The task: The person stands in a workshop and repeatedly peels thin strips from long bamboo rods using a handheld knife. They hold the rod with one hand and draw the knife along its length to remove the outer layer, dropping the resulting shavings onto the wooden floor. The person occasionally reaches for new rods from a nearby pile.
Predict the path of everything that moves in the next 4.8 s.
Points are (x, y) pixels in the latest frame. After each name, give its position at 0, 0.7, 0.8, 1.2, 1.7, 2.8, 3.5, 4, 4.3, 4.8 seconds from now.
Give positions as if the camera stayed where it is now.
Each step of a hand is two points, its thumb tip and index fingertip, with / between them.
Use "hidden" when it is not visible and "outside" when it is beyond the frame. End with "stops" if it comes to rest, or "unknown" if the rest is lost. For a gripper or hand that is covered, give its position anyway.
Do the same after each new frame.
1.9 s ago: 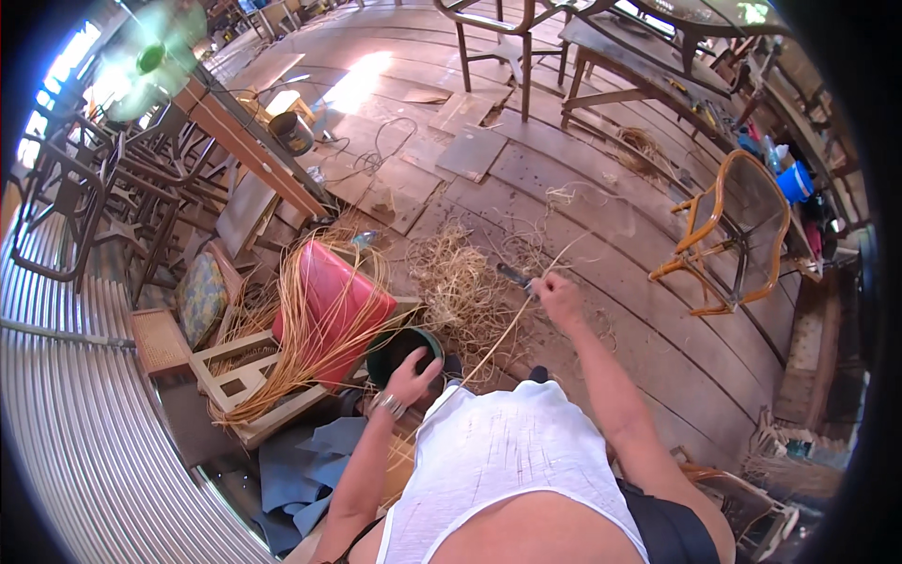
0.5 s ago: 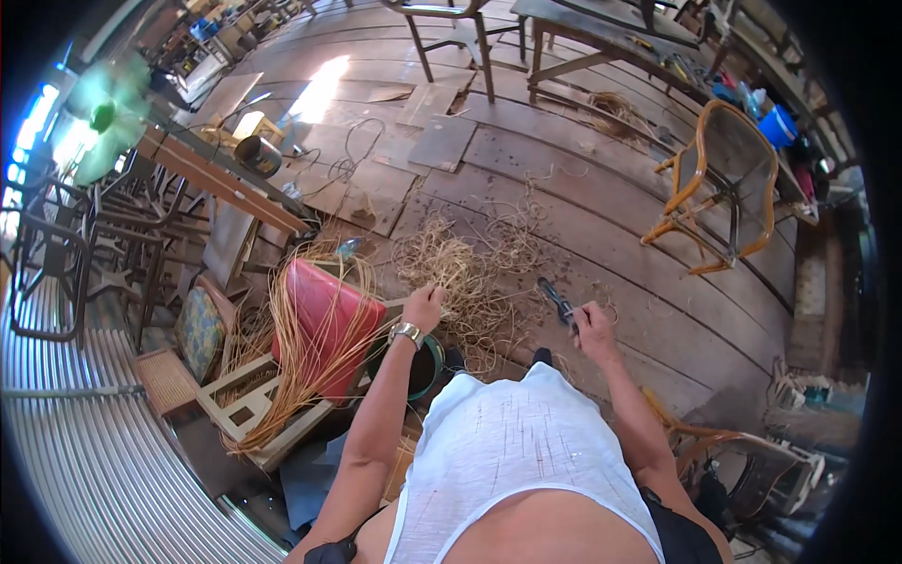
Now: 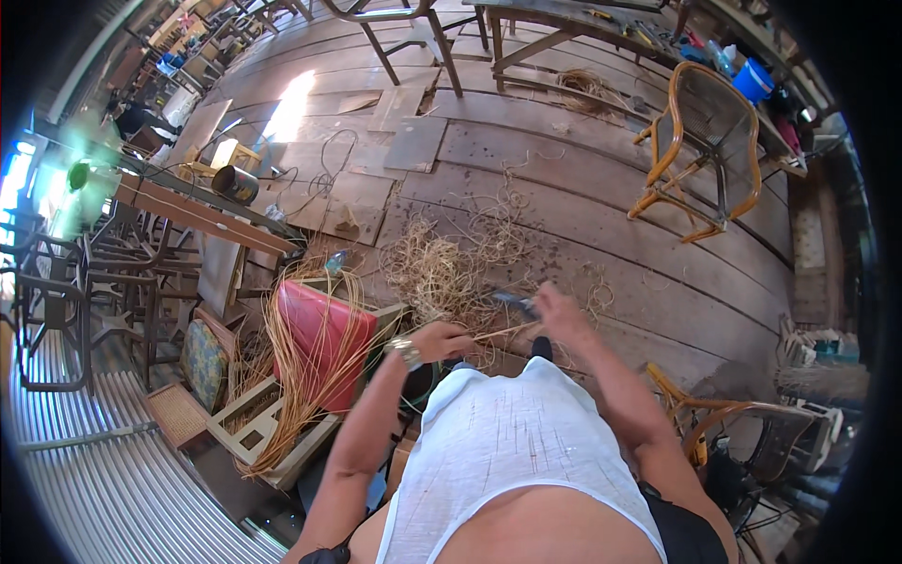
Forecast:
dark-bladed knife: (519, 303) (629, 251) (582, 249) (539, 250) (665, 202) (530, 323) (502, 316) (503, 321) (518, 313) (512, 295)
long thin bamboo strip: (496, 333) (509, 287) (505, 285) (511, 307) (491, 301) (549, 304) (503, 334) (513, 335) (511, 324) (517, 311)
left hand: (471, 342)/(464, 351) (417, 339)/(409, 339) (491, 330)/(487, 326) (489, 326)/(488, 332) (342, 430)/(344, 431) (541, 294)/(537, 290) (500, 331)/(501, 333) (510, 342)/(507, 345) (504, 312)/(509, 322) (520, 318)/(520, 327)
right hand: (538, 298)/(543, 298) (643, 250)/(645, 253) (600, 247)/(600, 255) (554, 248)/(546, 258) (677, 203)/(669, 205) (534, 316)/(539, 325) (518, 320)/(522, 334) (517, 329)/(524, 340) (534, 318)/(531, 328) (530, 311)/(533, 322)

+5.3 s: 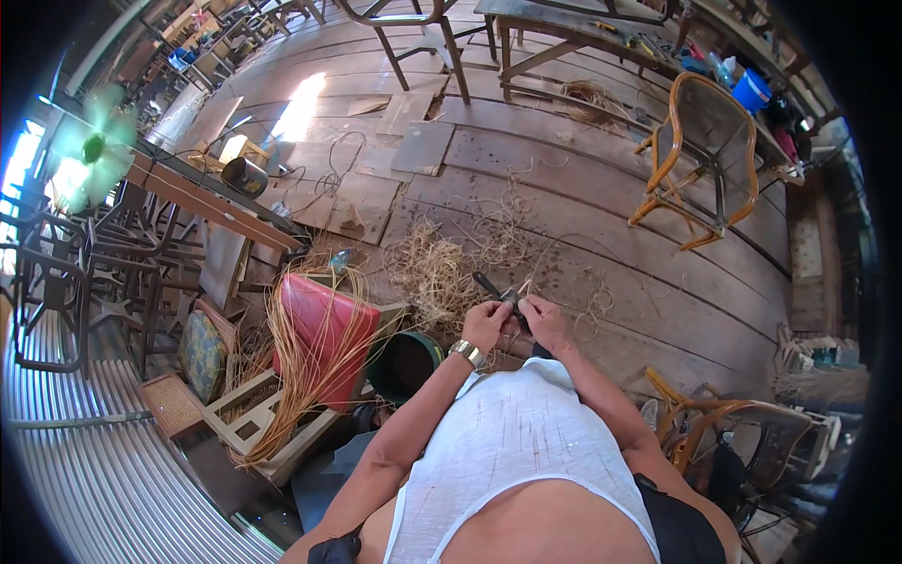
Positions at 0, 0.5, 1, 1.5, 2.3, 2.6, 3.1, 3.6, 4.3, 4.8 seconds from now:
dark-bladed knife: (496, 292) (501, 286) (500, 293) (607, 215) (645, 249) (546, 289) (585, 293) (591, 281) (644, 275) (617, 323)
long thin bamboo strip: (512, 299) (518, 304) (518, 311) (512, 329) (523, 341) (521, 343) (557, 322) (537, 329) (507, 326) (292, 267)
left hand: (509, 304)/(511, 312) (513, 312)/(509, 316) (514, 315)/(508, 329) (400, 418)/(393, 424) (375, 411)/(370, 414) (454, 345)/(445, 333) (529, 330)/(512, 333) (489, 329)/(479, 305) (434, 356)/(427, 369) (351, 268)/(361, 265)
right hand: (523, 303)/(522, 313) (518, 303)/(519, 313) (518, 302)/(522, 314) (615, 221)/(617, 235) (652, 253)/(649, 270) (560, 295)/(563, 305) (598, 304)/(590, 316) (603, 294)/(601, 311) (656, 282)/(647, 294) (633, 324)/(633, 334)

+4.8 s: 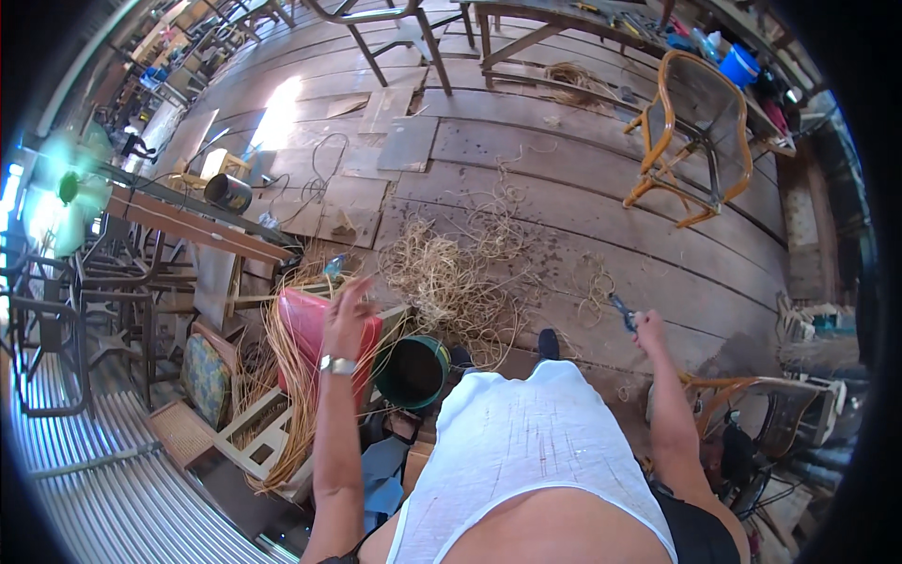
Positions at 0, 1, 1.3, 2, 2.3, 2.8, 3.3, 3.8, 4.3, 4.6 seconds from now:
dark-bladed knife: (623, 312) (486, 316) (504, 291) (625, 234) (534, 272) (624, 252) (522, 288) (588, 290) (584, 251) (473, 342)
long thin bamboo strip: (289, 293) (510, 276) (515, 305) (497, 338) (488, 347) (519, 333) (516, 334) (515, 342) (395, 380) (443, 407)
left hand: (351, 288)/(361, 282) (520, 235)/(516, 219) (508, 316)/(502, 318) (346, 417)/(340, 423) (444, 353)/(421, 338) (410, 387)/(407, 399) (503, 324)/(503, 330) (452, 371)/(441, 377) (391, 401)/(391, 409) (496, 367)/(491, 369)
right hand: (639, 312)/(640, 321) (505, 313)/(512, 316) (519, 299)/(525, 308) (637, 236)/(636, 254) (546, 272)/(552, 289) (634, 254)/(633, 269) (537, 295)/(544, 307) (601, 294)/(600, 308) (594, 250)/(596, 260) (487, 331)/(501, 335)

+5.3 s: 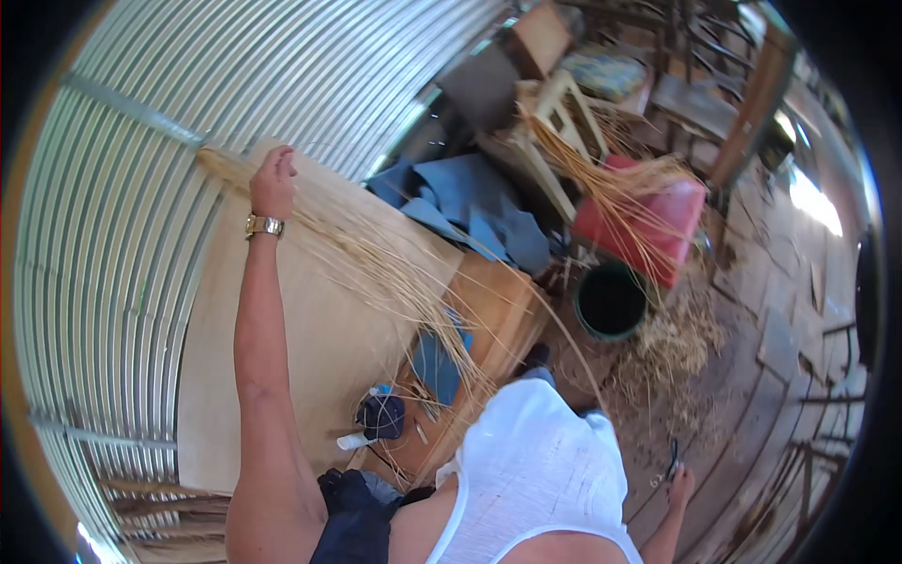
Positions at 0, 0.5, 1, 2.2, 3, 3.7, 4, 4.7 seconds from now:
dark-bladed knife: (672, 461) hidden hidden hidden (638, 451) (599, 497) (617, 513) (608, 558)
long thin bamboo strip: (500, 261) (403, 193) (308, 169) hidden hidden hidden hidden hidden
bundle of pale bamboo strips: (359, 261) (359, 261) (359, 261) (322, 258) (326, 263) (331, 264) (322, 272) (336, 248)
left hand: (287, 158)/(289, 157) (195, 188)/(194, 181) (192, 164)/(192, 161) (226, 158)/(224, 162) (223, 176)/(225, 197) (369, 273)/(378, 283) (370, 290)/(352, 299) (494, 350)/(485, 351)
right hand: (681, 467)/(676, 477) (672, 450)/(670, 460) (655, 394)/(657, 408) (647, 406)/(647, 422) (648, 453)/(642, 466) (604, 506)/(595, 517) (623, 519)/(613, 527) outside

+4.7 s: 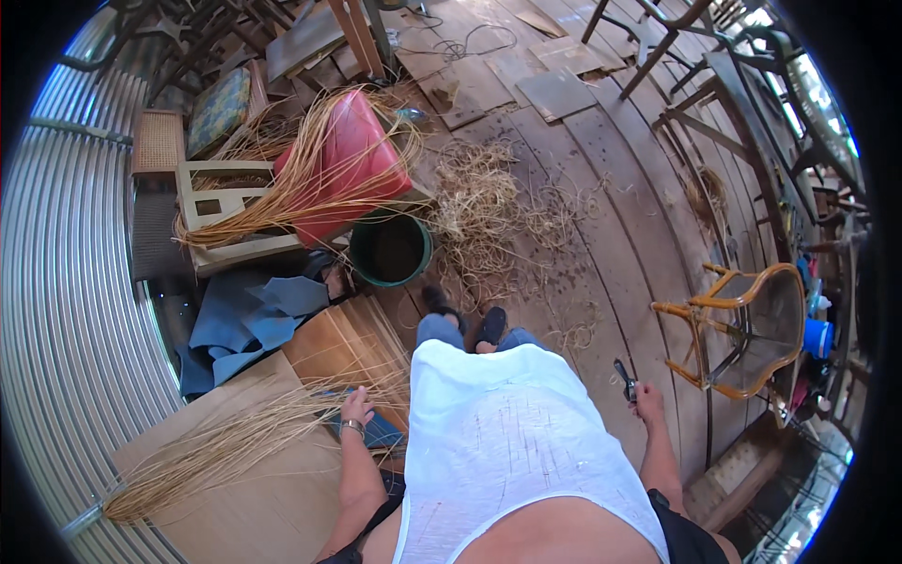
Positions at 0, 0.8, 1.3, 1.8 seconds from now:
dark-bladed knife: (627, 382) (581, 373) (559, 358) (593, 291)
left hand: (361, 386)/(362, 390) (351, 317)/(355, 321) (335, 293)/(336, 297) (356, 311)/(360, 319)
right hand: (638, 382)/(636, 394) (594, 368)/(594, 382) (573, 367)/(573, 382) (605, 290)/(611, 306)

